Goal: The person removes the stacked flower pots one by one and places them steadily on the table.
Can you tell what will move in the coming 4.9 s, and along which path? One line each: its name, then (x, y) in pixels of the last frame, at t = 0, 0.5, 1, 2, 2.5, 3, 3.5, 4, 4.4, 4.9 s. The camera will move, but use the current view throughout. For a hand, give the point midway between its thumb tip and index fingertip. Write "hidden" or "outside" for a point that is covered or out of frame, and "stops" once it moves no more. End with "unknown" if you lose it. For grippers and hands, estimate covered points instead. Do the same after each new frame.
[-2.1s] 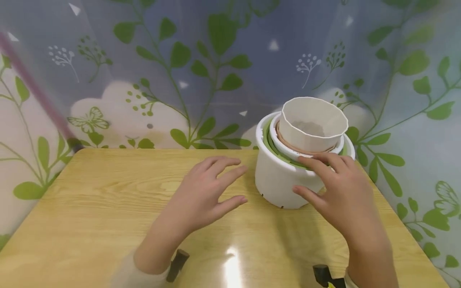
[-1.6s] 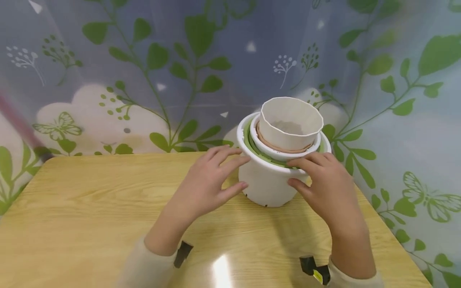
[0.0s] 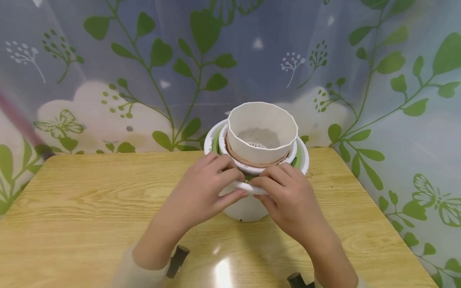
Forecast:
cream faceted flower pot: (261, 136) (241, 143) (237, 145) (235, 150) (237, 151) (238, 151) (239, 150) (240, 149) (241, 148) (245, 146)
terracotta faceted flower pot: (257, 163) (238, 174) (230, 186) stops
small white round flower pot: (254, 170) (237, 181) (233, 193) stops
smaller green flower pot: (250, 177) (236, 187) (234, 201) stops
larger green flower pot: (249, 181) (235, 192) (235, 208) stops
large white round flower pot: (249, 194) (234, 206) (234, 214) (233, 222) stops
left hand: (244, 186) (229, 202) (224, 208) (216, 210) stops
right hand: (251, 186) (238, 197) (248, 184) (251, 174) (253, 174) (254, 174) (255, 173) (256, 173) (257, 176) (262, 177)

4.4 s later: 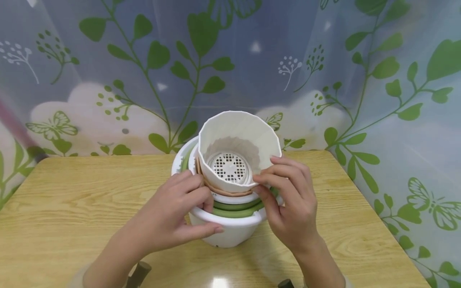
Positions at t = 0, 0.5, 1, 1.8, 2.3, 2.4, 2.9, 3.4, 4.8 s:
cream faceted flower pot: (238, 152) (243, 150) (246, 147) (281, 127) (299, 120) (301, 121) (312, 119) (308, 128) (314, 163)
right hand: (255, 180) (260, 181) (267, 180) (308, 168) (321, 158) (323, 157) (326, 150) (315, 153) (315, 166)

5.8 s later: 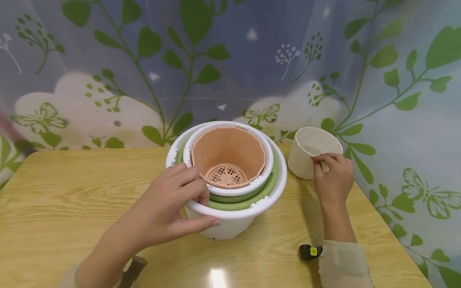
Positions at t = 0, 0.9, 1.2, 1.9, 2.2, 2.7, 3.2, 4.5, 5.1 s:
cream faceted flower pot: (313, 153) (315, 143) stops
right hand: (311, 158) (300, 161) (295, 153) (255, 172) (245, 182) (242, 183) (241, 184) (236, 182) (233, 185)

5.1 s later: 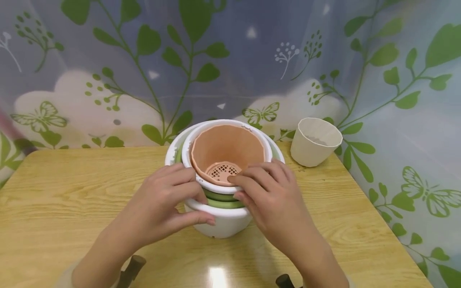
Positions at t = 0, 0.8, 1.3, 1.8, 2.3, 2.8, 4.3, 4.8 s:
terracotta faceted flower pot: (227, 155) (228, 152) (230, 146) (236, 141) (242, 139) (252, 135) (301, 115) (304, 115)
right hand: (232, 183) (231, 183) (234, 182) (247, 177) (255, 178) (270, 176) (315, 156) (318, 152)

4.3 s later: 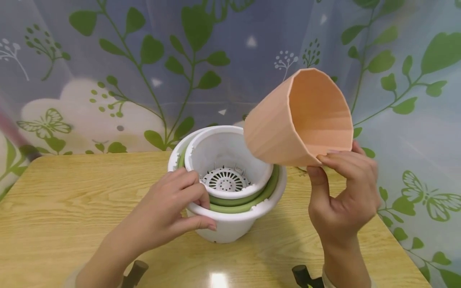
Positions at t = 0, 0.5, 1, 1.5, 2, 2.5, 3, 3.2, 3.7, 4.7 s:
terracotta faceted flower pot: (300, 120) (303, 120) (309, 117) (311, 119) (312, 120) (305, 128) (295, 147) (292, 148) (287, 152) (289, 148)
right hand: (314, 160) (317, 156) (321, 151) (319, 147) (316, 145) (307, 147) (292, 155) (290, 157) (282, 164) (286, 159)

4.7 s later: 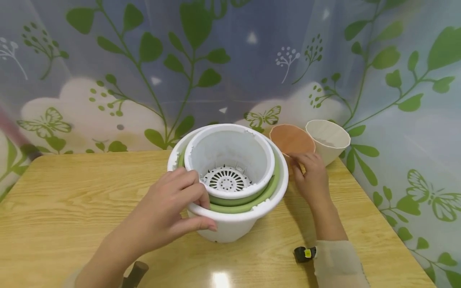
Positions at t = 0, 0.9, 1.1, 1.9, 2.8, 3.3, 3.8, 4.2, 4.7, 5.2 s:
right hand: (288, 157) (292, 154) (292, 155) (287, 155) (260, 174) (244, 185) (243, 189) (244, 184) (245, 178) (243, 182)

